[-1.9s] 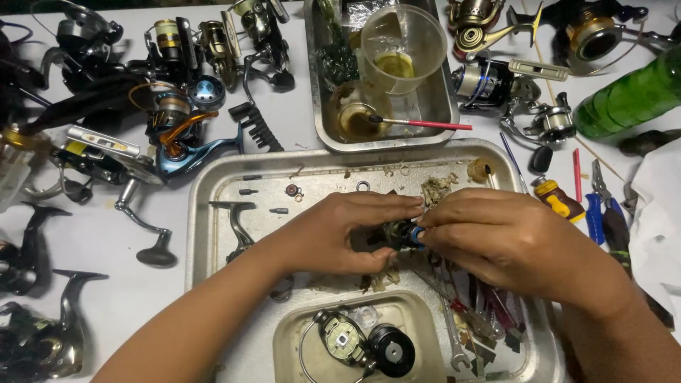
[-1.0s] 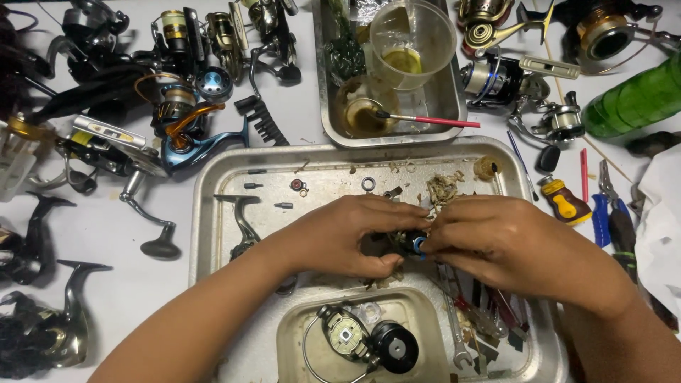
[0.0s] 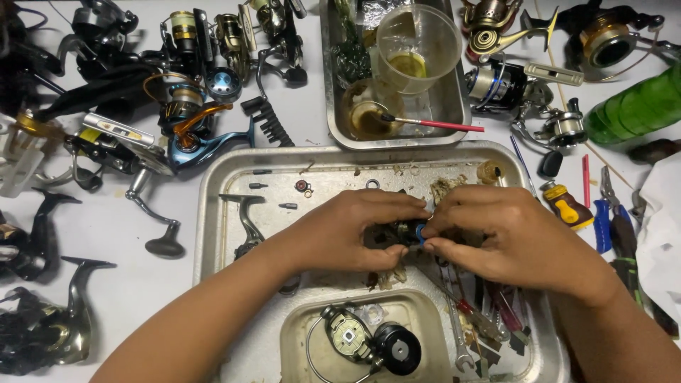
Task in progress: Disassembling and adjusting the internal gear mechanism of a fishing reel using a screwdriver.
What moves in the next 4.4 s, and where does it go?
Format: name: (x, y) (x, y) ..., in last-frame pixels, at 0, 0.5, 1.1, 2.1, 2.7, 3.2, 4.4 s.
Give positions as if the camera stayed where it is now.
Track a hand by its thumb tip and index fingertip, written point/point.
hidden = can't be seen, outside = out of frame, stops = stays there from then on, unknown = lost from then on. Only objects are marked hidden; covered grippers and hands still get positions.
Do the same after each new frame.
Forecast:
black fishing reel body: (394, 233) (391, 220) (390, 215) (394, 200) (389, 196) stops
small blue ring part: (420, 232) (416, 218) (416, 211) (421, 188) (441, 173) (448, 177) (416, 194)
left hand: (401, 252)/(427, 212) (402, 238)/(420, 197) (405, 238)/(416, 196) (413, 220)/(412, 181) (401, 215)/(403, 177) (403, 216)/(407, 181) (398, 219)/(407, 185)
right hand: (429, 248)/(427, 238) (420, 226)/(421, 218) (415, 226)/(419, 213) (427, 199)/(429, 193) (443, 182)/(448, 170) (456, 179)/(447, 168) (420, 201)/(421, 184)

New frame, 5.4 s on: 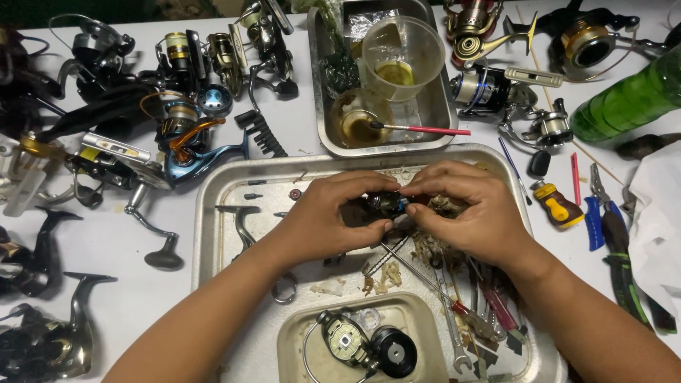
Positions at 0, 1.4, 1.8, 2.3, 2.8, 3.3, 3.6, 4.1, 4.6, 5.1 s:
small blue ring part: (402, 204) (401, 206) (423, 187) (421, 178) (423, 176) (416, 186) (406, 194) (406, 205) (430, 189) (437, 193)
right hand: (409, 209)/(404, 193) (409, 206)/(406, 188) (431, 186)/(424, 174) (427, 186)/(418, 167) (433, 180)/(426, 167) (413, 201)/(420, 185) (407, 208)/(414, 197) (412, 214)/(409, 211) (432, 203)/(438, 184) (436, 200)/(436, 176)

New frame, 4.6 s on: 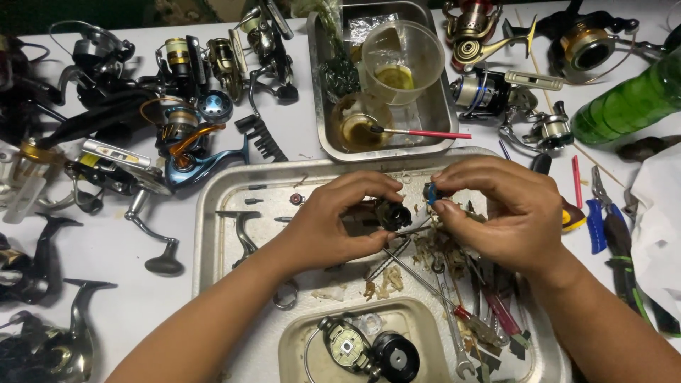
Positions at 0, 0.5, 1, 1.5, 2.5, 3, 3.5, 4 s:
black fishing reel body: (386, 214) (384, 214) (384, 214) (384, 216) (371, 205) (361, 212) (357, 216) (353, 214)
small blue ring part: (431, 194) (438, 197) (433, 208) (413, 223) (415, 217) (404, 220) (396, 212) (394, 215)
left hand: (387, 235)/(400, 202) (384, 231)/(397, 200) (386, 233)/(397, 202) (386, 236)/(399, 201) (360, 215)/(392, 197) (399, 223)/(401, 205) (391, 224)/(394, 207) (389, 221)/(392, 210)
right hand: (433, 208)/(439, 188) (437, 205)/(437, 180) (430, 212)/(425, 202) (409, 236)/(409, 214) (410, 227)/(406, 205) (404, 229)/(400, 208) (400, 232)/(398, 218) (408, 237)/(402, 229)

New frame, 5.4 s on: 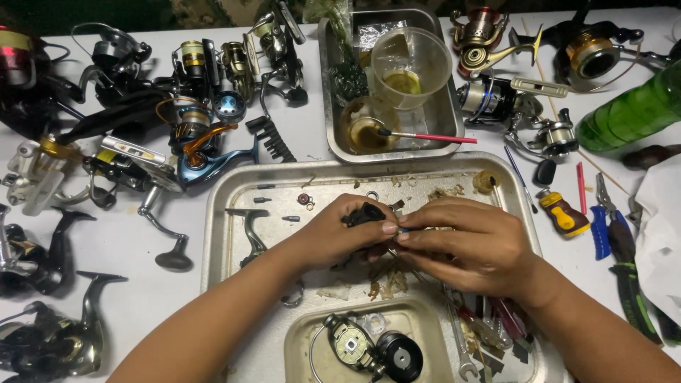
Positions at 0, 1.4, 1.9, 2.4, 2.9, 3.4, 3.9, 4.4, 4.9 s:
black fishing reel body: (365, 220) (388, 220) (387, 223) (388, 222) (388, 221) (388, 214) (393, 210) (393, 209) (387, 209)
small blue ring part: (403, 230) (408, 218) (405, 222) (404, 218) (402, 215) (402, 207) (416, 201) (426, 191) (417, 200)
left hand: (395, 229)/(398, 237) (390, 229)/(415, 196) (387, 231)/(416, 202) (391, 232)/(414, 199) (390, 227)/(414, 197) (388, 233)/(410, 190) (393, 231)/(406, 180) (387, 233)/(406, 184) (398, 228)/(407, 188)
right hand: (399, 261)/(401, 242) (403, 237)/(413, 226) (405, 244)/(409, 230) (405, 237)/(407, 219) (409, 233)/(408, 218) (405, 226)/(409, 208) (416, 212)/(417, 204) (427, 206)/(435, 198) (415, 206)/(422, 205)

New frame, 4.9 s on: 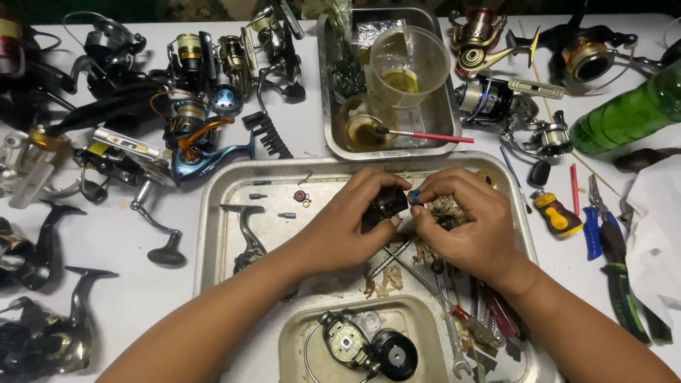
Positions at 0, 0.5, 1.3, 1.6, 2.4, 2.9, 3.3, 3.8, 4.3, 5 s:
black fishing reel body: (384, 205) (383, 206) (382, 230) (387, 229) (389, 207) (390, 214) stops
small blue ring part: (414, 197) (409, 201) (402, 223) (408, 225) (417, 200) (415, 211) stops
left hand: (395, 225)/(404, 185) (400, 211)/(406, 190) (395, 212)/(414, 218) (387, 222)/(411, 225) (401, 225)/(409, 187) (405, 227)/(408, 198) (404, 225)/(407, 201) (404, 227)/(404, 201) (401, 224)/(402, 200) (398, 225)/(398, 202)
right hand: (412, 203)/(419, 202) (413, 208)/(415, 206) (400, 237)/(402, 232) (406, 239)/(413, 236) (417, 211)/(421, 209) (409, 222)/(416, 219) (413, 226)/(412, 220) (419, 221)/(415, 219) (416, 223)/(420, 220) (412, 228)/(420, 220)

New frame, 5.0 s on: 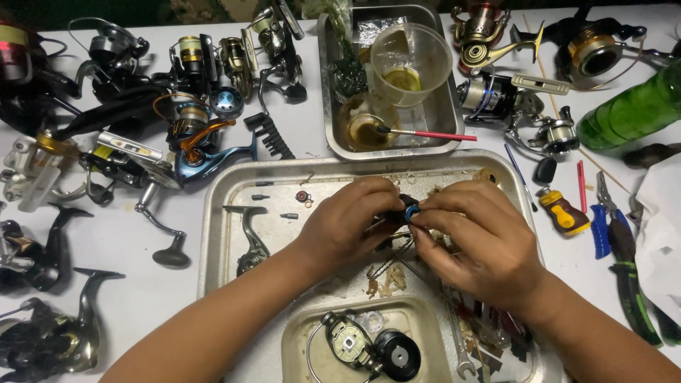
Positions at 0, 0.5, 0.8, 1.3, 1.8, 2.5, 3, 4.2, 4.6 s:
black fishing reel body: (393, 215) (394, 218) (393, 217) (394, 216) (394, 223) (396, 222) (395, 221) (389, 198) (386, 200)
small blue ring part: (412, 214) (412, 217) (411, 217) (413, 206) (410, 217) (410, 215) (409, 215) (405, 193) (399, 195)
left hand: (398, 223)/(398, 200) (395, 218)/(400, 207) (398, 217)/(398, 207) (401, 225)/(400, 202) (407, 238)/(402, 212) (405, 235)/(403, 215) (405, 235)/(404, 215) (399, 211)/(398, 184) (399, 208)/(393, 192)
right hand: (412, 227)/(419, 218) (412, 228)/(418, 224) (410, 229)/(415, 225) (422, 227)/(413, 213) (427, 228)/(420, 214) (408, 234)/(412, 214) (411, 233)/(415, 219) (417, 202)/(414, 187) (409, 205)/(406, 195)

